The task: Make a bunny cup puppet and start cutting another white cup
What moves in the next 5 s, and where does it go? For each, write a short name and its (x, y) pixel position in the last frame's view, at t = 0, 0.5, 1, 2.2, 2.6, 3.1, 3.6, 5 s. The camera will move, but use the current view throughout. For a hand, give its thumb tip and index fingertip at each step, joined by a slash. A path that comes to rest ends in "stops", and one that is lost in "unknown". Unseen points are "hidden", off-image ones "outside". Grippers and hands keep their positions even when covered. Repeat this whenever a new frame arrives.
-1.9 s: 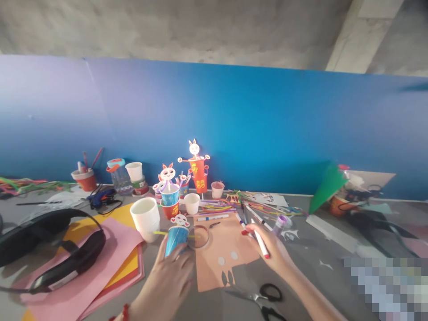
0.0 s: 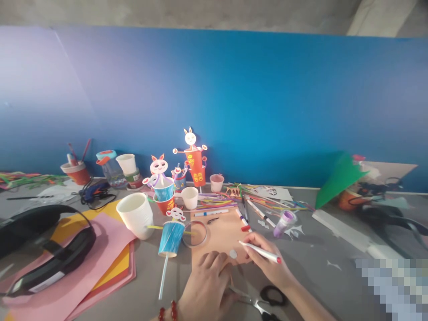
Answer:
white marker with red end: (261, 252) (260, 251) (261, 251) (260, 253) (252, 257) (249, 258) (249, 258) (252, 241)
right hand: (245, 245)/(245, 249) (246, 244)/(242, 245) (245, 244)/(240, 243) (246, 245)/(238, 238) (241, 255)/(232, 241) (240, 256)/(229, 242) (239, 255)/(230, 241) (241, 243)/(248, 247)

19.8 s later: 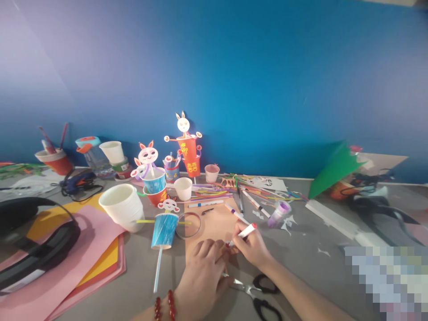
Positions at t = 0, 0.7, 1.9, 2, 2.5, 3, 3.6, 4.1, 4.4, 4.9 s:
white marker with red end: (243, 234) (244, 233) (244, 233) (247, 231) (248, 229) (248, 230) (233, 231) (232, 239) (240, 229) (251, 252)
left hand: (231, 280)/(233, 253) (231, 280)/(233, 253) (232, 279)/(234, 252) (232, 279)/(234, 253) (227, 278)/(236, 249) (220, 280)/(226, 265) (213, 288)/(215, 258) (214, 287)/(218, 258) (213, 285)/(219, 257) (211, 284)/(217, 260)
right hand: (235, 236)/(239, 242) (235, 236)/(240, 242) (236, 235)/(241, 240) (236, 233)/(240, 239) (236, 231)/(238, 235) (236, 231)/(237, 234) (224, 236)/(230, 239) (222, 242)/(226, 247) (226, 225)/(226, 230) (237, 245)/(233, 249)

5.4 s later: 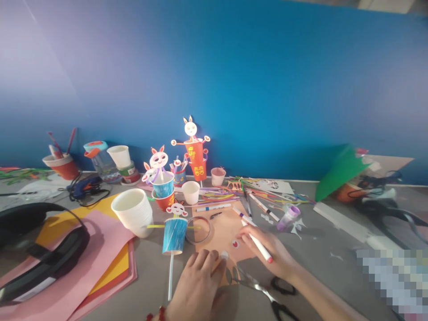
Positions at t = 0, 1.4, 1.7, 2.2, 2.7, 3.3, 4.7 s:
white marker with red end: (259, 245) (242, 242) (241, 242) (242, 242) (244, 241) (242, 243) (241, 244)
small white paper paw cutout: (235, 244) (224, 228) stops
right hand: (245, 239)/(242, 245) (232, 247)/(236, 251) (232, 247)/(235, 251) (233, 245)/(237, 251) (234, 243)/(238, 250) (233, 247)/(237, 252) (232, 248)/(235, 252)

